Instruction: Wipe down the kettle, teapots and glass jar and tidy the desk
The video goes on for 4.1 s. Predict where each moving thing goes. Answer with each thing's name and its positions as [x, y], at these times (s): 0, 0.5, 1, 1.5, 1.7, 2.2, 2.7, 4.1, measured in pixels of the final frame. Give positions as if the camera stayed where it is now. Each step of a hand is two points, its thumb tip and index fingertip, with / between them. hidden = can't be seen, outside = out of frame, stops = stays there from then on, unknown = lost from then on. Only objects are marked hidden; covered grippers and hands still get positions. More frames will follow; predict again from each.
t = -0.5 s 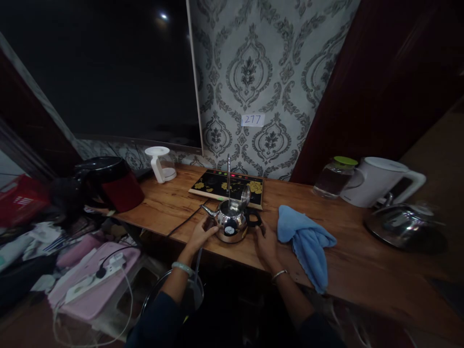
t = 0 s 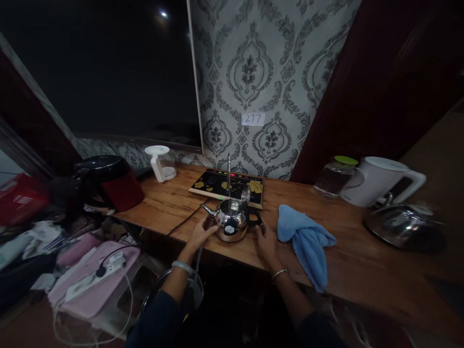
left hand: [219, 227]/[217, 214] [219, 227]/[217, 215] [219, 227]/[217, 214] [219, 226]/[217, 215] [219, 227]/[216, 215] [218, 226]/[216, 215] [193, 216]/[195, 208] [218, 174]/[219, 175]

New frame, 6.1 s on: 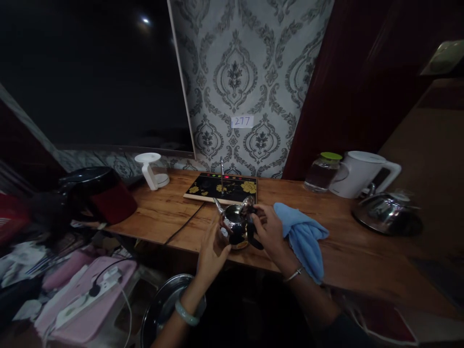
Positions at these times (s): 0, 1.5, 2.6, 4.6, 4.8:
blue cloth: [302, 234] [302, 234] [300, 233] [317, 277] [315, 277]
left hand: [227, 245]/[219, 222] [239, 261]/[239, 244] [259, 251]/[258, 245] [265, 241]/[264, 237] [260, 235]/[265, 241]
right hand: [254, 213]/[252, 207] [266, 223]/[260, 218] [305, 232]/[302, 222] [325, 263]/[320, 257] [322, 262]/[317, 255]

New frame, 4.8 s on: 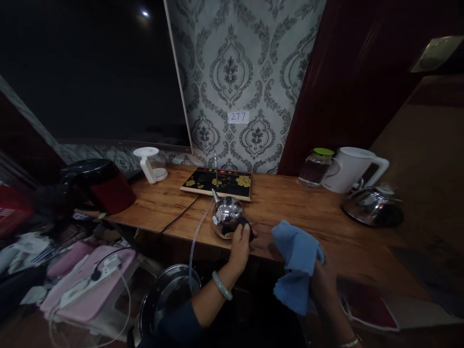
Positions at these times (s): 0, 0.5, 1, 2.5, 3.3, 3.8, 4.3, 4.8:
blue cloth: [297, 261] [257, 228] [246, 229] [234, 240] [203, 227] [191, 221] [242, 243] [238, 216]
left hand: [248, 223]/[254, 230] [224, 227]/[226, 245] [222, 226]/[223, 243] [229, 259]/[215, 224] unknown
right hand: [303, 247]/[301, 242] [257, 222]/[258, 207] [249, 229]/[250, 215] [224, 258]/[226, 221] [231, 222]/[238, 203] [231, 221]/[237, 202] [234, 255]/[244, 221] [237, 225]/[235, 205]

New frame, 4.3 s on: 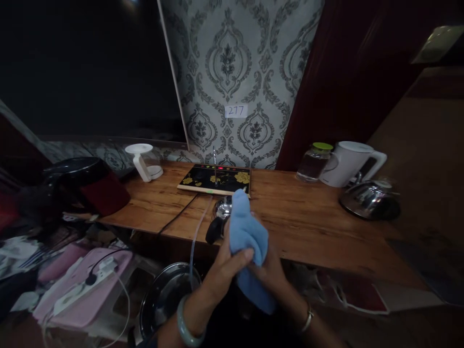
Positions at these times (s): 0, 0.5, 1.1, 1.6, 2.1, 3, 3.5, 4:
small steel teapot with black handle: [224, 213] [226, 216] [231, 216] [230, 218] [230, 217] [229, 216] [229, 216] [242, 218]
blue cloth: [248, 245] [240, 215] [264, 221] hidden hidden [208, 217] [199, 249] [228, 275]
left hand: [248, 249]/[244, 220] [226, 216]/[222, 201] [221, 215]/[223, 202] [221, 215]/[222, 202] [224, 221]/[215, 200] [218, 201]/[220, 192] [205, 227]/[205, 223] [237, 251]/[234, 231]
right hand: [238, 256]/[247, 220] [239, 223]/[237, 203] [258, 215]/[260, 208] unknown

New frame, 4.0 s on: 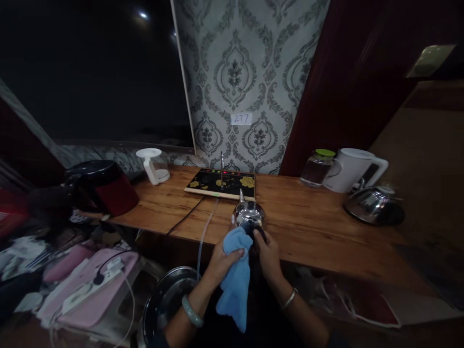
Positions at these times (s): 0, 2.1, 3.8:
small steel teapot with black handle: [248, 219] [289, 216] [291, 215]
blue cloth: [236, 274] [237, 197] [223, 222]
left hand: [245, 251]/[241, 232] [237, 203]/[237, 188] [222, 219]/[224, 205]
right hand: [254, 231]/[250, 232] [306, 221]/[302, 225] [307, 220]/[304, 228]

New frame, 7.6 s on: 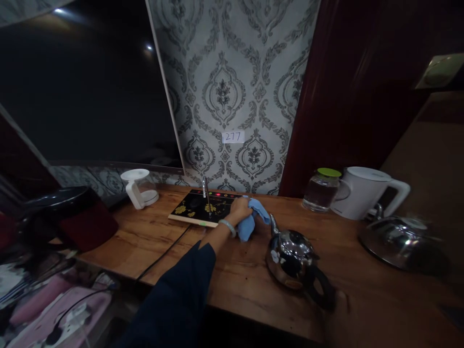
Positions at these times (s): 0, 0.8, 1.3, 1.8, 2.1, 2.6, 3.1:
blue cloth: [251, 217] [233, 199] [237, 211] [242, 228] [222, 270] [169, 256] [146, 237]
left hand: [249, 209]/[251, 201] [232, 195]/[228, 193] unknown

